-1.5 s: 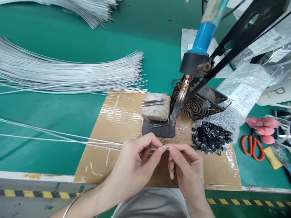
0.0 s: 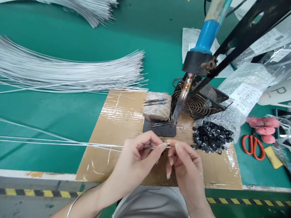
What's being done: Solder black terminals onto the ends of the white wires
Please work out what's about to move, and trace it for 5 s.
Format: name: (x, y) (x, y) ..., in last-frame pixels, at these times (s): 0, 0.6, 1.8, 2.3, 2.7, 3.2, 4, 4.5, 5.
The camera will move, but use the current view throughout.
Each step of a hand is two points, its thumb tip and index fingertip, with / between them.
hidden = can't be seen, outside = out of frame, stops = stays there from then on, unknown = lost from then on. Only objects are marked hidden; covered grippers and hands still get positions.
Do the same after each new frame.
pair of white wires: (77, 144) (77, 147) (77, 147) (79, 148) (84, 149) (83, 147) (84, 140) (85, 135) (85, 134)
thin silver solder wire: (196, 166) (194, 167) (197, 165) (197, 163) (208, 165) (222, 175) (201, 164) (198, 164) (197, 163)
small black terminal: hidden hidden hidden hidden hidden (196, 148) (175, 146) (170, 146) (169, 144)
left hand: (165, 144)/(163, 155) (161, 143)/(162, 152) (161, 144)/(163, 153) (161, 144)/(163, 152) (161, 142)/(161, 147) (160, 143)/(163, 148) (161, 143)/(162, 150) (164, 144)/(167, 152) (165, 143)/(167, 151)
right hand: (176, 145)/(167, 145) (171, 147)/(168, 146) (171, 147)/(168, 148) (171, 146)/(168, 150) (186, 147)/(183, 142) (198, 147)/(199, 147) (176, 139)/(174, 142) (172, 140)/(172, 143) (172, 140)/(171, 142)

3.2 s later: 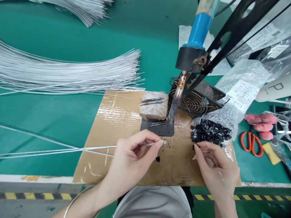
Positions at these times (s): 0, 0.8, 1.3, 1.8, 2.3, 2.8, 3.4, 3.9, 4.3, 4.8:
pair of white wires: (76, 150) (77, 142) (77, 137) (77, 136) (77, 131) (78, 126) (78, 125) (76, 125) stops
thin silver solder wire: (220, 173) (198, 163) (195, 163) (194, 161) (184, 147) (193, 159) (194, 159) (195, 160) (195, 160) (192, 159)
small black terminal: (194, 147) (172, 145) (167, 145) (166, 144) (168, 135) (168, 128) stops
left hand: (157, 142)/(160, 148) (158, 142)/(159, 150) (161, 144)/(164, 152) (162, 143)/(163, 151) (162, 134)/(161, 140) (163, 127)/(163, 132) (163, 125)/(164, 131) (162, 126)/(163, 131) stops
right hand: (196, 146)/(197, 145) (173, 139)/(172, 141) (169, 140)/(169, 142) (169, 139)/(168, 141) (186, 140)/(182, 146) (176, 138)/(180, 148) stops

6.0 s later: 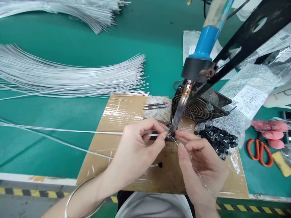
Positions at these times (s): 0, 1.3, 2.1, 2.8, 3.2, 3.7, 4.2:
pair of white wires: (80, 131) (76, 131) (75, 131) stops
right hand: (179, 145)/(182, 156) (179, 145)/(180, 154) (178, 146)/(179, 155) (177, 146)/(178, 153) stops

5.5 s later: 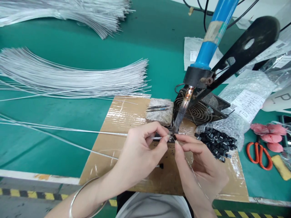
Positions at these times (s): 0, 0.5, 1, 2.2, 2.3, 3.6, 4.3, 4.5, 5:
pair of white wires: (82, 131) (81, 131) (81, 132) (82, 132) (82, 132) (76, 147) (79, 139) stops
thin silver solder wire: (193, 172) (194, 173) (193, 172) (193, 170) (193, 170) (242, 176) (231, 167) (232, 173) (232, 174)
small black terminal: (173, 139) (173, 139) (173, 138) (173, 137) (173, 137) hidden (162, 158) stops
pair of white wires: hidden hidden hidden hidden hidden hidden (64, 96) (63, 97) (53, 96)
left hand: (167, 136)/(169, 143) (166, 137)/(168, 142) (166, 137)/(168, 143) (170, 134)/(168, 139) (171, 134)/(169, 139) (151, 157)/(159, 160) (123, 98)/(125, 100) (121, 99)/(121, 96) (109, 96)/(108, 100)
right hand: (177, 145)/(178, 151) (177, 146)/(178, 151) (176, 146)/(177, 152) (176, 144)/(178, 150) (176, 143)/(178, 149) (250, 153)/(220, 146) (235, 152)/(212, 149) (229, 149)/(210, 149) (225, 149)/(208, 150)

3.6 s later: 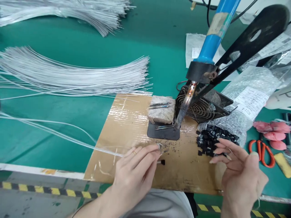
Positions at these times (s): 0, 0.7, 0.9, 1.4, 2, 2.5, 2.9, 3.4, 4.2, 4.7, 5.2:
pair of white wires: (80, 143) (84, 136) stops
thin silver solder wire: (243, 172) (232, 164) (234, 170) (233, 171) (220, 179) (192, 177) (188, 174) (196, 177) (198, 177) (205, 175) (197, 170)
pair of white wires: hidden (67, 93) (66, 94) (56, 93) (61, 112) (70, 127) (73, 127) (86, 127) (90, 129) stops
left hand: (153, 154)/(160, 156) (124, 96)/(126, 97) (123, 96)/(123, 94) (111, 93)/(110, 97) (113, 137)/(104, 145) (132, 150)/(125, 158) (137, 150)/(130, 159) (166, 154)/(166, 163) (172, 152)/(169, 161) (170, 148)/(167, 155) (167, 146)/(165, 156)
right hand: (252, 150)/(221, 143) (237, 148)/(213, 146) (230, 146)/(211, 146) (227, 146)/(210, 148) (203, 154)/(195, 158) (161, 159)/(164, 170) (158, 159)/(164, 169) (173, 153)/(170, 166) (174, 152)/(173, 165) (191, 147)/(173, 149) (175, 151)/(171, 149)

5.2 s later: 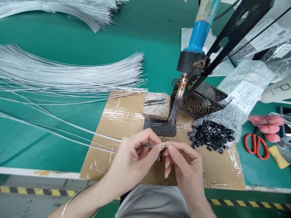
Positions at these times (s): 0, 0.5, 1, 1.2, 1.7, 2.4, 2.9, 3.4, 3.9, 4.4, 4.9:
thin silver solder wire: (192, 165) (194, 164) (195, 164) (195, 164) (192, 163) (191, 161) (196, 162) (197, 162) (197, 163) (195, 161) (214, 164)
pair of white wires: (80, 128) (80, 128) (78, 127) (78, 127) (77, 129) (78, 132) (77, 130) (78, 131) (78, 131) (79, 132) (82, 135)
right hand: (170, 147)/(166, 146) (170, 147)/(166, 150) (170, 147)/(165, 148) (170, 146)/(166, 149) (171, 145)/(166, 145) (170, 146)/(166, 146) (170, 147)/(168, 150) (170, 146)/(167, 148) (170, 147)/(167, 148) (170, 146)/(166, 148) (193, 135)/(191, 132)

